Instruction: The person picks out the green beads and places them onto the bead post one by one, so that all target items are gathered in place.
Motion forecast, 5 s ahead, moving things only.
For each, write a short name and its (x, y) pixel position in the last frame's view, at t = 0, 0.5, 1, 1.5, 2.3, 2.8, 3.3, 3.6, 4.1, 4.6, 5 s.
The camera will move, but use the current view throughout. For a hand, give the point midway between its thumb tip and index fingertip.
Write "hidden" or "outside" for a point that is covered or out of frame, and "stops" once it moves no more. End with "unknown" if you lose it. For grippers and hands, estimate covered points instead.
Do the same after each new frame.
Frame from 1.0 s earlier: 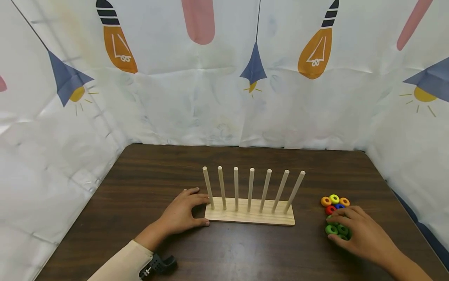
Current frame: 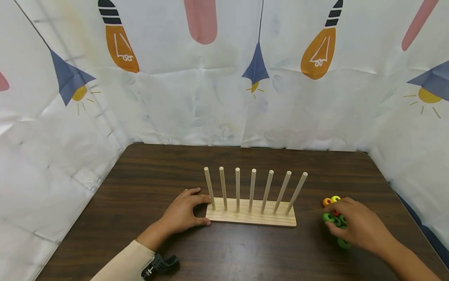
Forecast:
green ring bead: (328, 218) (325, 203) (324, 191) (325, 184) (320, 172) (312, 168) (302, 169) (297, 169) (288, 169) (280, 168) (274, 167)
right hand: (322, 222) (318, 207) (317, 195) (318, 188) (312, 176) (303, 172) (293, 173) (288, 173) (280, 173) (272, 172) (265, 172)

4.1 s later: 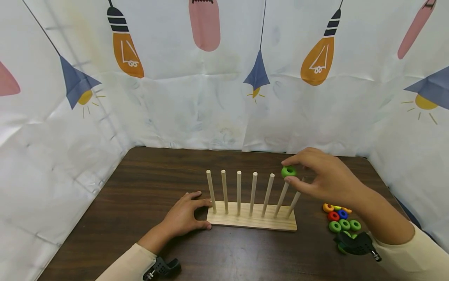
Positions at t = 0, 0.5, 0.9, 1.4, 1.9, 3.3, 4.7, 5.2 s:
green ring bead: (288, 172) (281, 171) (275, 170) (267, 169) (260, 169) (237, 168) (211, 168) (210, 187)
right hand: (281, 176) (273, 174) (266, 174) (258, 173) (250, 173) (227, 172) (199, 172) (198, 175)

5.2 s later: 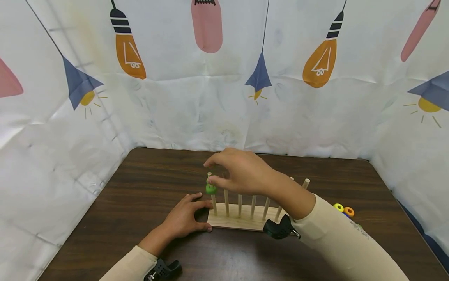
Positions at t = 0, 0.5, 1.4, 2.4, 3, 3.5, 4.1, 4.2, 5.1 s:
green ring bead: (211, 188) (216, 212) stops
green ring bead: (346, 251) (346, 251) (346, 251) (346, 251) (346, 251) (346, 251) (345, 250) (345, 249) (335, 227)
right hand: (199, 176) (229, 173) (303, 172) (341, 210) (343, 237) (340, 257) (339, 260) (339, 260) (331, 232)

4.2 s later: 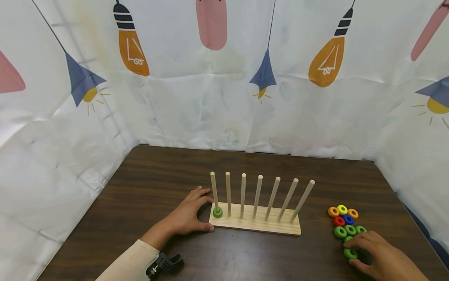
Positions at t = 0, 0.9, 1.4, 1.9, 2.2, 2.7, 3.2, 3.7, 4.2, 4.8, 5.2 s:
green ring bead: (350, 253) (341, 230) (342, 220) (341, 208) (339, 203) (336, 192) (330, 183) (323, 179) (315, 178) (303, 177) (295, 176)
right hand: (343, 263) (335, 234) (335, 225) (334, 214) (332, 209) (329, 198) (323, 189) (313, 184) (306, 183) (295, 182) (286, 181)

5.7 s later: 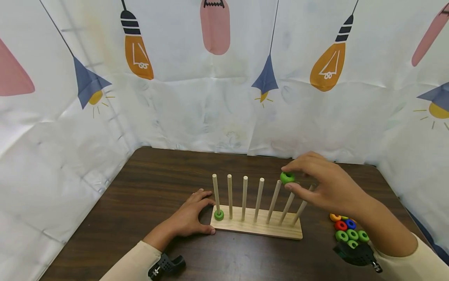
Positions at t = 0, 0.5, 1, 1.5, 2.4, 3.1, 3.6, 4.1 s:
green ring bead: (288, 178) (277, 178) (269, 178) (263, 177) (248, 175) (233, 174) (224, 173) (216, 173)
right hand: (279, 182) (269, 182) (261, 181) (255, 181) (239, 179) (223, 178) (215, 177) (206, 177)

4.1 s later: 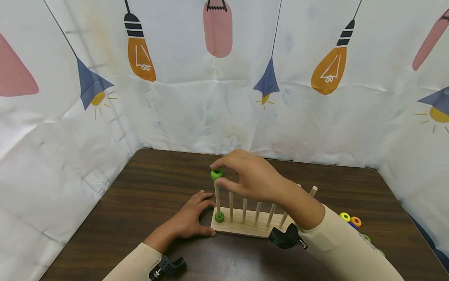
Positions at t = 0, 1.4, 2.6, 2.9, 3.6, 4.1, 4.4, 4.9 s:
green ring bead: (217, 175) (219, 213) stops
green ring bead: hidden hidden (378, 255) (378, 255) (378, 253) (374, 240) (364, 230) (349, 220)
right hand: (207, 178) (291, 180) (359, 227) (369, 242) (373, 260) (371, 245) (360, 235) (345, 226)

